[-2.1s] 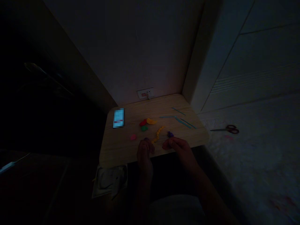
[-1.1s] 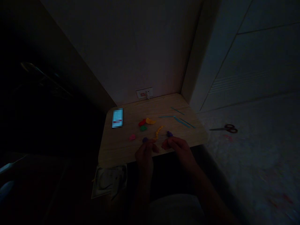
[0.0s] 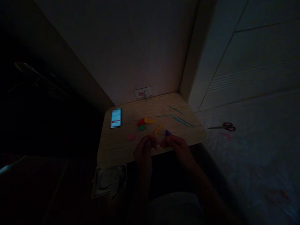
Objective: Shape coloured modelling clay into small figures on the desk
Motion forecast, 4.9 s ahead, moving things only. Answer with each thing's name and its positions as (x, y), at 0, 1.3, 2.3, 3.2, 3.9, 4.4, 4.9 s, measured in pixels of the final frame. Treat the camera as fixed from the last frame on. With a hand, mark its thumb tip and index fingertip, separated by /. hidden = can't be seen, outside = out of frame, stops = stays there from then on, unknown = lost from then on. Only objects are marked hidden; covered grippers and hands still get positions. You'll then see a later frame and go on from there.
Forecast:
small purple clay piece: (149, 142) (151, 145) (152, 142) (152, 146) (155, 143) (155, 144) (163, 144)
left hand: (150, 140)/(150, 137) (150, 142)/(152, 144) (152, 141)/(150, 138) (151, 144)/(152, 146) (158, 144)/(152, 141) (156, 143)/(154, 142) (162, 145)/(159, 143)
right hand: (165, 137)/(163, 146) (166, 138)/(164, 145) (166, 138)/(164, 146) (165, 137)/(164, 145) (166, 137)/(163, 145) (166, 137)/(164, 145) (169, 136)/(166, 136)

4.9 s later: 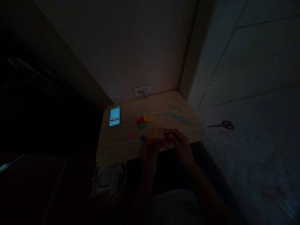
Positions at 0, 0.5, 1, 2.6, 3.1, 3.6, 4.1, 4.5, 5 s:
small purple clay piece: (162, 142) (166, 141) (173, 142) hidden hidden (162, 140) (160, 142) stops
left hand: (161, 143)/(158, 142) (168, 148)/(161, 143) (173, 147)/(170, 146) unknown
right hand: (168, 134)/(165, 134) (170, 134)/(168, 132) (176, 131)/(171, 128) (132, 172)/(132, 144) (169, 136)/(169, 124) (168, 141)/(163, 139) (162, 146)/(157, 142) (163, 142)/(159, 139) (163, 146)/(158, 141)

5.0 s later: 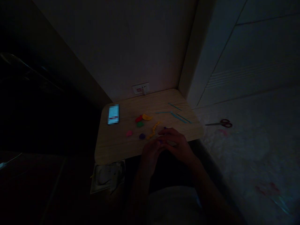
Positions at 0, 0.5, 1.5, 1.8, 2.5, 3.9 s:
small purple clay piece: (160, 141) (160, 141) (174, 129) (175, 128) (170, 130) hidden
left hand: (161, 141)/(163, 140) (159, 142)/(162, 141) (169, 140)/(169, 133) (169, 134)/(170, 127) (170, 135)/(164, 130) (148, 135)/(148, 134)
right hand: (161, 143)/(156, 139) (160, 146)/(156, 141) (174, 131)/(172, 128) (176, 130)/(173, 127) (170, 131)/(168, 128) (163, 128)/(162, 126)

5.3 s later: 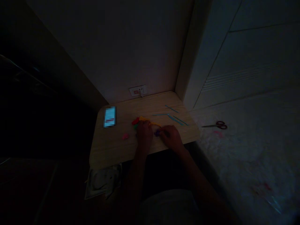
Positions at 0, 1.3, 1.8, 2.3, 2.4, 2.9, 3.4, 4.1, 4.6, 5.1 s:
purple clay lump: (138, 139) (138, 139) (138, 138) (138, 137) (141, 137) (150, 137) (153, 141) (150, 143) (153, 142) (138, 139)
left hand: (149, 125)/(151, 123) (140, 138)/(141, 132) (139, 140)/(141, 134) (141, 139)/(141, 134) (144, 139)/(142, 133) (153, 141)/(151, 135) (155, 143)/(154, 140) (150, 142)/(153, 145) (152, 141)/(154, 149) (140, 141)/(141, 138)
right hand: (160, 133)/(158, 131) (158, 134)/(157, 130) (159, 136)/(157, 133) (161, 134)/(160, 131) (161, 133)/(161, 131) (151, 139)/(151, 139) (157, 136)/(155, 143) (150, 145)/(148, 142) (158, 137)/(157, 138) (175, 126)/(173, 125)

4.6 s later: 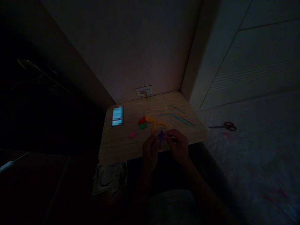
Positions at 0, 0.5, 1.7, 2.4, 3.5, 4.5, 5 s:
purple clay lump: (160, 141) (144, 138) (157, 142) (150, 140) stops
left hand: (159, 139)/(160, 147) (146, 139)/(147, 137) (157, 140)/(158, 141) (153, 138)/(151, 136) (151, 138)/(148, 137) (150, 139)/(147, 137) (143, 138)/(149, 141)
right hand: (164, 136)/(163, 137) (181, 126)/(179, 124) (161, 141)/(159, 140) (171, 131)/(172, 128) (171, 132)/(167, 128) (170, 133)/(167, 130) (167, 135)/(168, 135)

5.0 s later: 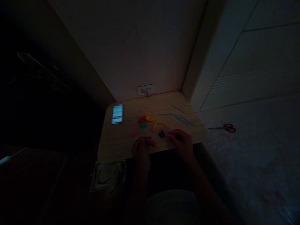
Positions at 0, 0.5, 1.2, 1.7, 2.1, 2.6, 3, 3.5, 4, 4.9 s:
left hand: (143, 137)/(148, 140) (151, 138)/(148, 136) (151, 137)/(151, 135) (149, 138)/(151, 139) (152, 138)/(151, 137) (153, 140)/(150, 143) (146, 137)/(151, 140) (155, 139)/(149, 136) (148, 137)/(151, 139) (152, 138)/(152, 137)
right hand: (167, 134)/(168, 135) (167, 134)/(166, 131) (169, 133)/(165, 131) (165, 137)/(166, 136) (167, 135)/(165, 132) (165, 137)/(169, 137) (173, 129)/(167, 135) (166, 135)/(165, 132) (169, 131)/(166, 133) (168, 133)/(165, 131)

